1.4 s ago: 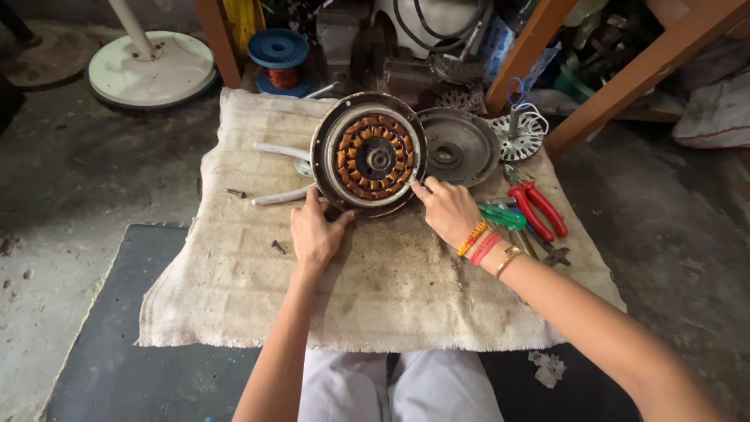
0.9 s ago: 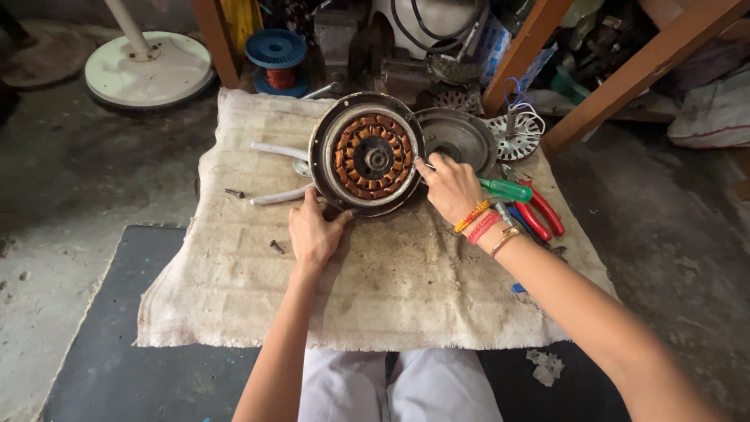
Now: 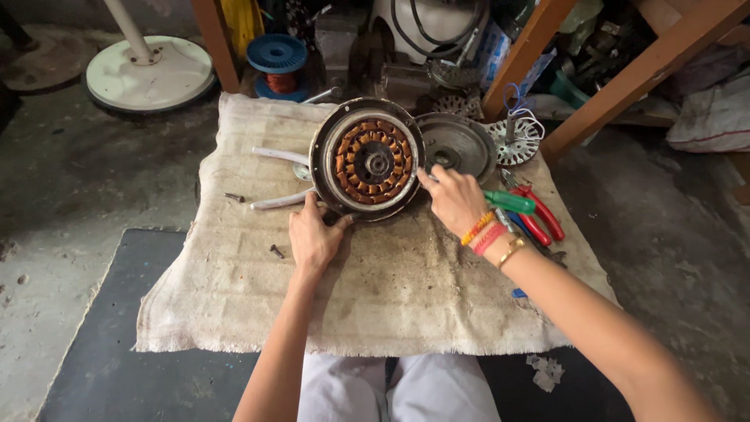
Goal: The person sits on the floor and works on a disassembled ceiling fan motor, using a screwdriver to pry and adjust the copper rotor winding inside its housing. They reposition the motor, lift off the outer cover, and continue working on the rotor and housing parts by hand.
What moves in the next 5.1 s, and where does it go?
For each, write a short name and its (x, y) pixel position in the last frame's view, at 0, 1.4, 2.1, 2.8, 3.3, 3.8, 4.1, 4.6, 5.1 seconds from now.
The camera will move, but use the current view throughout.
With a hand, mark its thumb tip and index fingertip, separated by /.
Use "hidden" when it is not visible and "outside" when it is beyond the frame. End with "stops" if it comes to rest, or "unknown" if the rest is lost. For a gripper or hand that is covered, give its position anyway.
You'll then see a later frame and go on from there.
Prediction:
green-handled screwdriver: (485, 195) (454, 256) (454, 256) (455, 272) (475, 227) (489, 237) (489, 276) (482, 286) (482, 232)
copper-wound rotor with shaft: (374, 161) (370, 161) (365, 164) (367, 173) (367, 177) (366, 181) (363, 183) (365, 197) (376, 205)
cream motor housing with dark interior: (367, 158) (364, 159) (360, 160) (362, 170) (363, 174) (363, 177) (361, 180) (367, 184) (378, 187)
left hand: (352, 220)/(322, 197) (350, 217)/(319, 196) (346, 217)/(317, 195) (330, 202)/(290, 172) (362, 137)/(359, 115) (356, 141)/(352, 117) (358, 145)/(340, 124) (367, 172)/(339, 146) (376, 184)/(356, 155)
right hand: (439, 188)/(421, 168) (398, 194)/(411, 156) (375, 189)/(409, 144) (423, 242)/(421, 217) (427, 200)/(421, 185) (437, 217)/(433, 211) (448, 258)/(444, 237) (453, 264)/(451, 250) (478, 245)/(464, 216)

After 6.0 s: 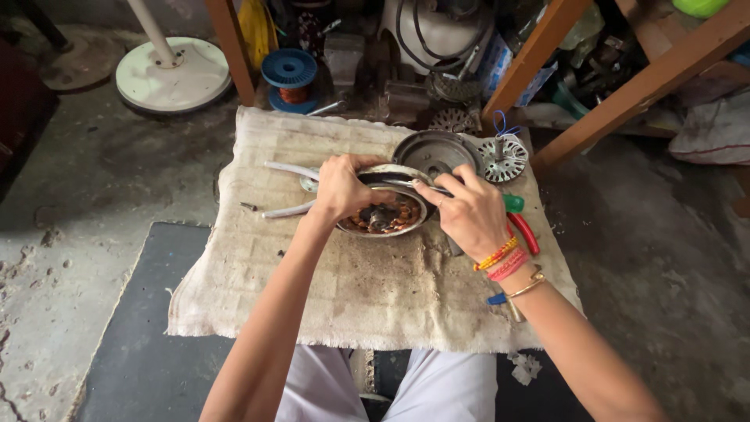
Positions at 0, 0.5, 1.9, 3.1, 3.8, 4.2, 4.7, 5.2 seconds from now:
green-handled screwdriver: (471, 195) (484, 192) (471, 185) (473, 181) (505, 182) (496, 177) (502, 179) (492, 192)
copper-wound rotor with shaft: (381, 212) (382, 212) (383, 208) (387, 207) (394, 206) (398, 208) stops
cream motor housing with dark interior: (383, 195) (384, 195) (385, 192) (390, 190) (392, 191) (395, 192) stops
left hand: (389, 197)/(384, 164) (393, 199)/(388, 164) (392, 194)/(389, 160) (401, 188)/(398, 155) (385, 202)/(393, 165) (390, 203)/(404, 166) (394, 202)/(406, 162) (398, 206)/(411, 166)
right hand: (453, 193)/(422, 185) (464, 195)/(431, 183) (442, 184)/(431, 181) (454, 183)/(429, 173) (485, 188)/(457, 175) (480, 185)/(449, 175) (483, 185)/(453, 174) (473, 197)/(445, 184)

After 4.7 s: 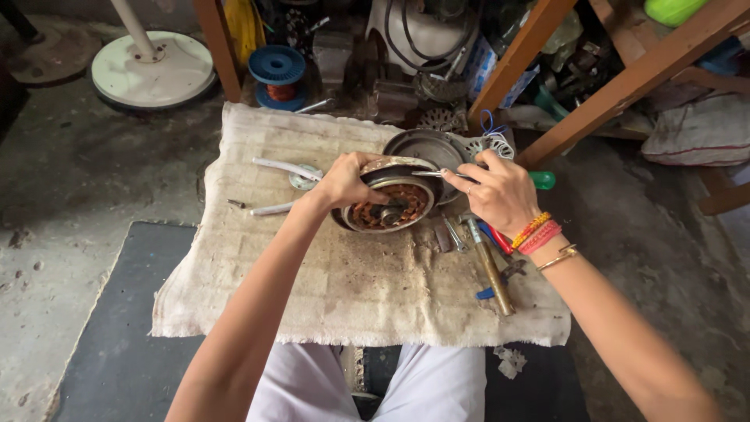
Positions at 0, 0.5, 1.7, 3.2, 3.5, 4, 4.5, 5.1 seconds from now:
green-handled screwdriver: (490, 177) (480, 190) (500, 251) stops
copper-wound rotor with shaft: (389, 205) (391, 209) (336, 198) (335, 209) (383, 184) (415, 198) stops
cream motor housing with dark interior: (387, 191) (387, 193) (328, 196) (328, 197) (377, 182) (406, 205) (416, 178) (377, 154)
grey metal motor cover: (427, 158) (427, 158) (425, 168) (423, 206) stops
left hand: (383, 201)/(394, 161) (386, 205)/(399, 164) (320, 218)/(305, 200) (254, 192)/(277, 182) (296, 147)/(330, 159) (369, 158)/(376, 159) (373, 132)/(377, 132) (336, 143)/(361, 143)
right hand: (470, 183)/(441, 173) (461, 195)/(433, 183) (419, 214)/(421, 185) (400, 149)/(386, 154) (460, 142)/(443, 152) (456, 187)/(450, 166) (466, 152)/(458, 132) (437, 85)/(411, 78)

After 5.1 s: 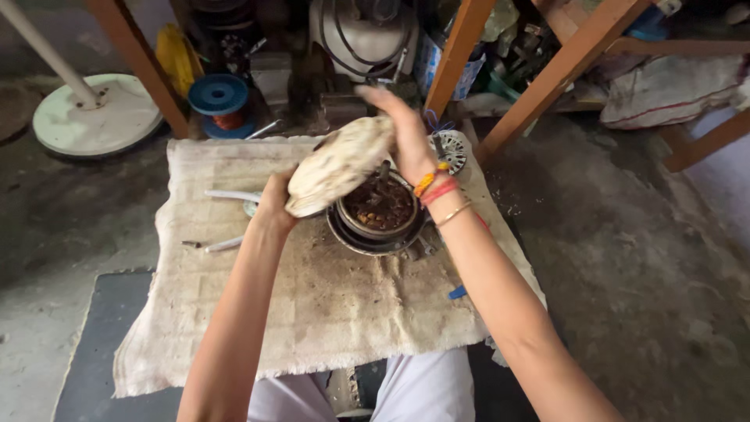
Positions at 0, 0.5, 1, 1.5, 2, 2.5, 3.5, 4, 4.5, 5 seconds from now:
cream motor housing with dark interior: (340, 165) (270, 221) (268, 250) (263, 253) (256, 255) stops
left hand: (297, 161)/(323, 157) (225, 236)/(280, 229) (244, 270)/(252, 270) (228, 264)/(205, 263) (345, 202)/(338, 196) (350, 194)/(338, 200) (359, 184)/(338, 193) (343, 233)/(342, 196) (355, 226)/(339, 199) (348, 217)/(340, 201)
right hand: (381, 91)/(357, 87) (257, 170)/(280, 162) (283, 203)/(299, 183) (390, 187)/(390, 179) (386, 192)/(387, 188) (388, 196)/(383, 190) (383, 196)/(379, 192) (390, 180)/(384, 174) stops

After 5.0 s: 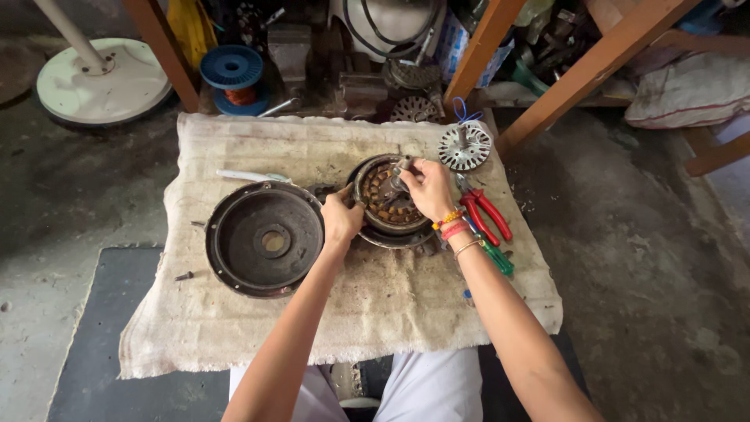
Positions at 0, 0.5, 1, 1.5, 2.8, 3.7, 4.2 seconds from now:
left hand: (358, 203)/(351, 186) (347, 190)/(340, 179) (359, 181)/(350, 178) (364, 185)/(348, 179) (363, 178)/(346, 177) (354, 179)/(341, 178) (356, 183)/(338, 176)
right hand: (399, 170)/(398, 166) (398, 172)/(394, 164) (456, 180)/(458, 165) (426, 200)/(439, 206) (394, 241)/(440, 168) (424, 187)/(421, 176) (427, 195)/(440, 193)

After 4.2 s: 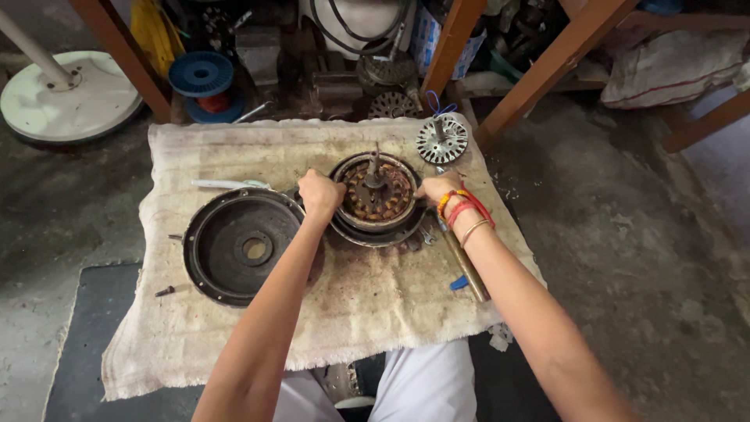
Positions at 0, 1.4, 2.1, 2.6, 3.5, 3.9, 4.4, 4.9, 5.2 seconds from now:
left hand: (339, 183)/(321, 177) (349, 186)/(346, 166) (357, 205)/(360, 177) (354, 195)/(353, 171) (341, 179)/(338, 161) (344, 184)/(345, 184) (344, 185)/(333, 188) stops
right hand: (411, 190)/(423, 187) (415, 194)/(420, 151) (374, 197)/(381, 173) (379, 192)/(381, 172) (394, 173)/(390, 158) (393, 181)/(389, 179) (393, 178)/(390, 177) (394, 174)/(391, 168) (397, 175)/(398, 165)

